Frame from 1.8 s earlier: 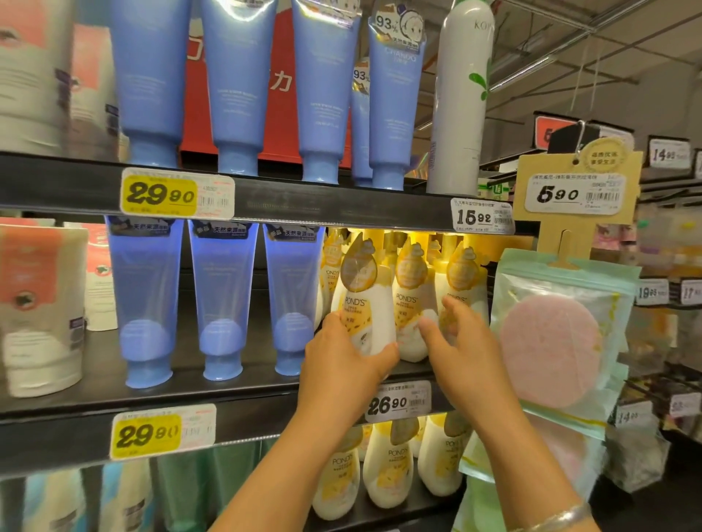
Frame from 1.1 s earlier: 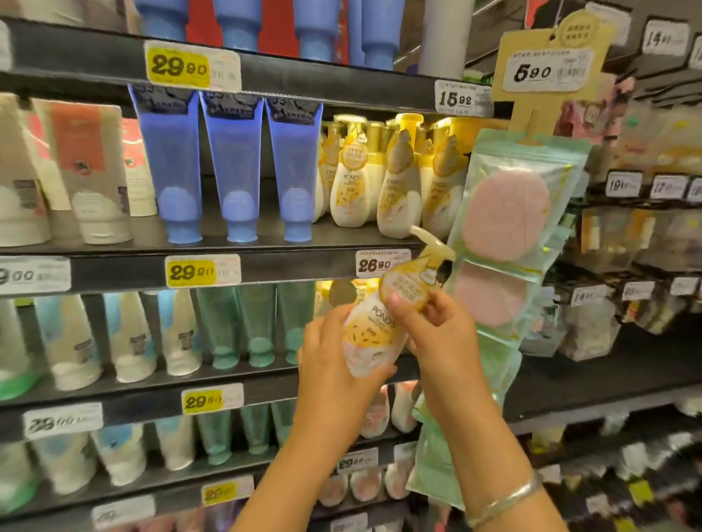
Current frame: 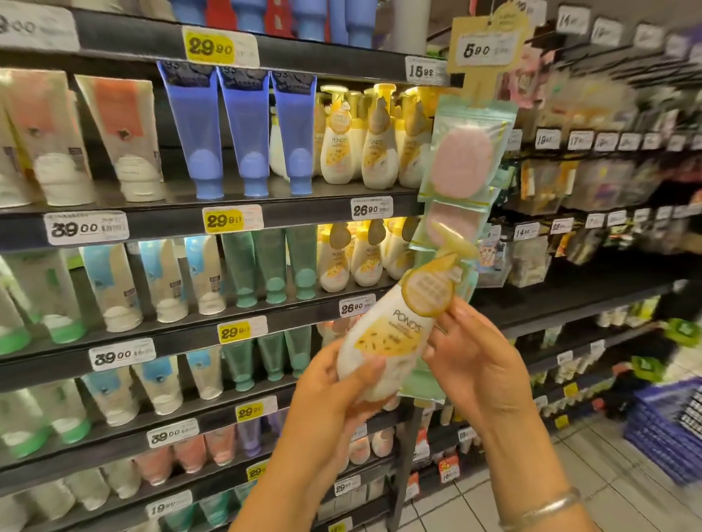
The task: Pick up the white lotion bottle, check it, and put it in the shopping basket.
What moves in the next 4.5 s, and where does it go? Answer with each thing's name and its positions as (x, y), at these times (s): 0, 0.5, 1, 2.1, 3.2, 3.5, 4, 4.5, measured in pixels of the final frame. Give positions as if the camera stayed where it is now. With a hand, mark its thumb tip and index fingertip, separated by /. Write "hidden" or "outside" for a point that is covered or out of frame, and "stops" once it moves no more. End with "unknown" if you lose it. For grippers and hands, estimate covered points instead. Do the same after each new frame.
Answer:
white lotion pump bottle: (395, 332) (274, 375) (302, 468) outside outside outside outside outside
left hand: (389, 364)/(377, 337) (212, 387)/(278, 399) (248, 477)/(298, 484) outside outside outside outside outside
right hand: (444, 303)/(421, 278) (318, 332)/(297, 320) (338, 433)/(343, 418) outside outside outside outside outside

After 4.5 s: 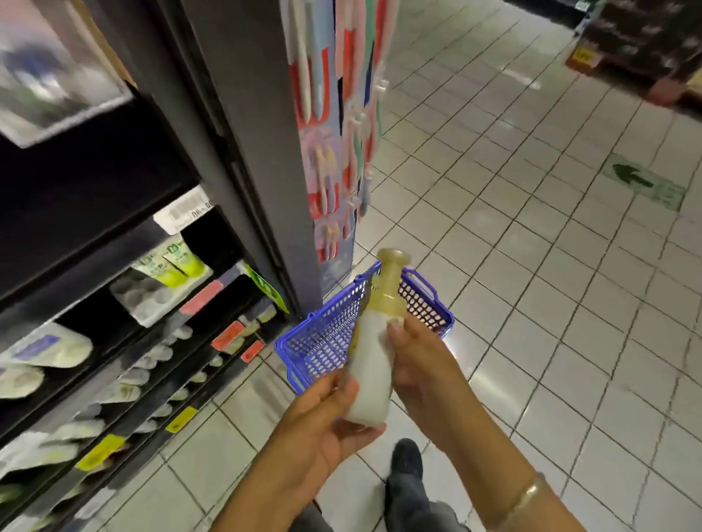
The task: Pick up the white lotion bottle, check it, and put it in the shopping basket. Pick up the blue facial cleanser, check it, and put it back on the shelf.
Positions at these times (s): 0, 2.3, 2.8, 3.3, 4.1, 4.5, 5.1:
white lotion pump bottle: (375, 347) (347, 358) (349, 369) (349, 369) hidden hidden hidden
left hand: (358, 389)/(373, 373) (341, 369)/(342, 370) (295, 428)/(298, 418) outside unknown
right hand: (382, 330)/(366, 317) (353, 362)/(349, 364) (350, 377)/(345, 378) outside unknown

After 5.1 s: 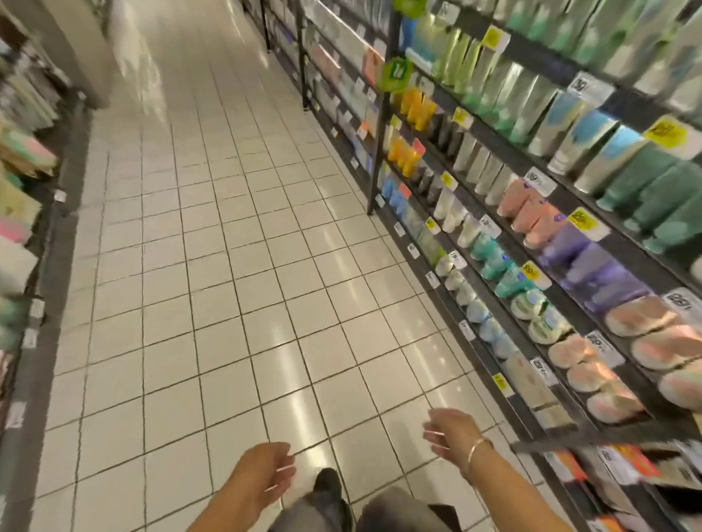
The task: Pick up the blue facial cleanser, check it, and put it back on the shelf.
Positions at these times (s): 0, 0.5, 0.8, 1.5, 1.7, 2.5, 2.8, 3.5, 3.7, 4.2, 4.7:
left hand: (290, 451)/(294, 455) (367, 245)/(370, 244) (522, 119)/(529, 115) outside outside outside outside (689, 54)/outside (689, 53)/outside outside outside
right hand: (431, 419)/(425, 423) (462, 253)/(461, 245) (625, 123)/(623, 110) outside outside outside outside outside outside outside outside

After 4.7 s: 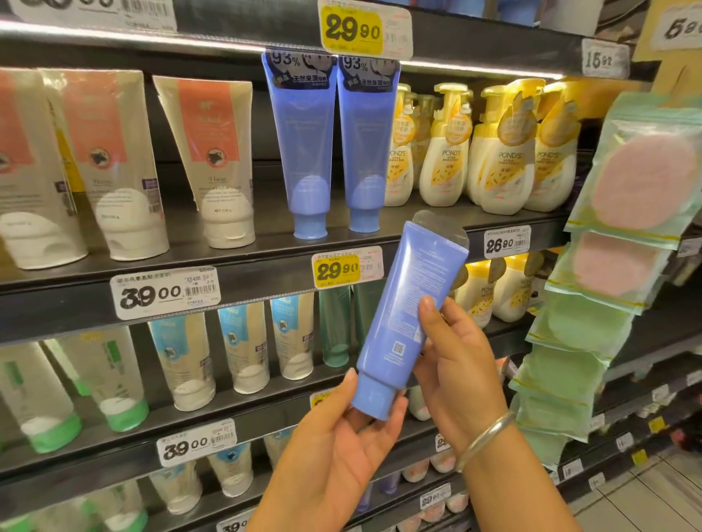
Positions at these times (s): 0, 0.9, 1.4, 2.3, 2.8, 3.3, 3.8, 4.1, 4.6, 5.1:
blue facial cleanser tube: (410, 314) (401, 317) (406, 305) (397, 317) (407, 304) (446, 244) (457, 166) (440, 156) (434, 153) (432, 154)
blue facial cleanser tube: (366, 143) (366, 143) (366, 143) (366, 143) (366, 143) (366, 143) (366, 143) (366, 143) (366, 143) (379, 154)
left hand: (362, 378)/(392, 371) (379, 392)/(401, 375) (398, 393)/(385, 366) (373, 384)/(360, 343) (369, 379)/(377, 359) (446, 323)/(423, 304) (401, 220)/(393, 200) (388, 211)/(372, 170) (382, 195)/(336, 158) (389, 200)/(358, 174)
right hand: (422, 302)/(404, 287) (404, 307)/(384, 299) (424, 302)/(400, 293) (418, 301)/(388, 291) (411, 316)/(417, 287) (447, 263)/(448, 244) (449, 197)/(443, 172) (426, 183)/(439, 143) (418, 186)/(437, 147) (411, 187)/(435, 154)

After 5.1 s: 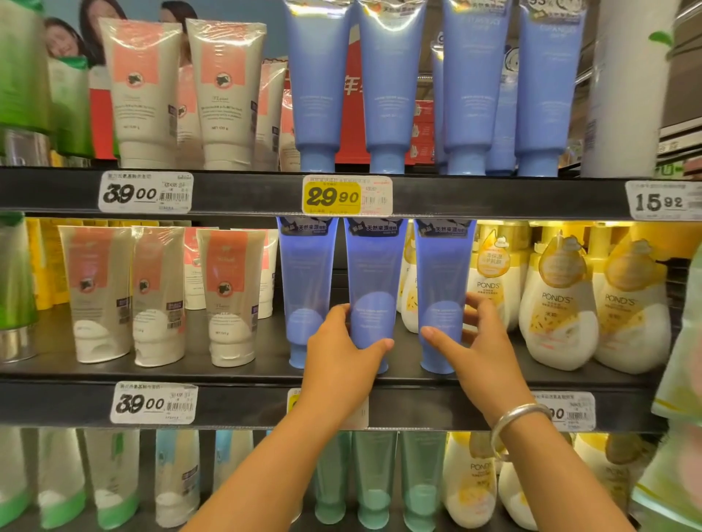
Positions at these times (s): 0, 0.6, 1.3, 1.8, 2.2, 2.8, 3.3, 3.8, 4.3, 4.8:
blue facial cleanser tube: (373, 292) (387, 327) (326, 525) outside outside outside outside hidden hidden hidden
left hand: (390, 335)/(363, 304) (408, 386)/(388, 355) outside outside unknown
right hand: (419, 324)/(451, 290) (447, 337)/(454, 312) (345, 526)/(340, 492) outside outside outside outside outside unknown

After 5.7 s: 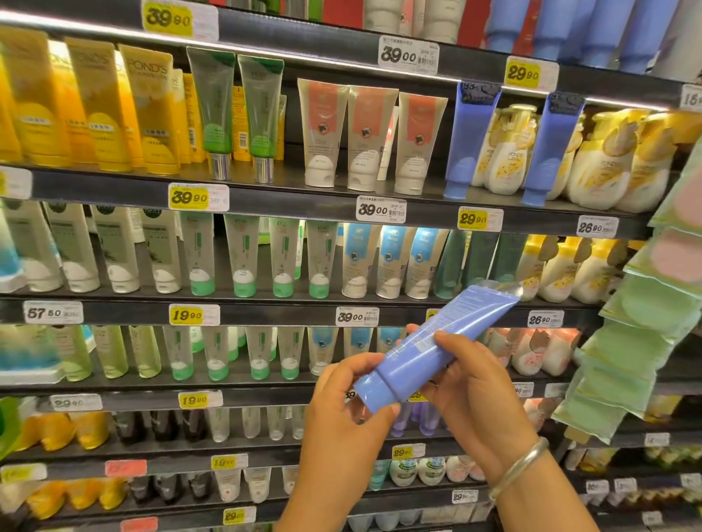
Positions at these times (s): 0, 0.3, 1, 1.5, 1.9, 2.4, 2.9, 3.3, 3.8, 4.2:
blue facial cleanser tube: (435, 343) (416, 330) (427, 347) (502, 266) (531, 204) (518, 159) (508, 151) (505, 151) (508, 146) (514, 142)
blue facial cleanser tube: (469, 139) (469, 139) (469, 139) (469, 139) (469, 139) (469, 139) (469, 139) (466, 144) (478, 144) (487, 148)
left hand: (393, 405)/(391, 359) (412, 405)/(386, 359) (416, 378)/(420, 381) (503, 340)/(480, 314) (514, 266)/(503, 242) (480, 184)/(473, 167) (472, 171)/(448, 143) (470, 175)/(440, 151) (485, 172)/(464, 157) (498, 180)/(476, 168)
right hand: (431, 337)/(415, 324) (437, 326)/(418, 308) (434, 333)/(421, 333) (511, 271)/(501, 266) (507, 229)/(517, 202) (508, 166)/(507, 154) (492, 162)/(514, 135) (482, 174)/(512, 148) (487, 173)/(517, 152) (497, 175)/(518, 152)

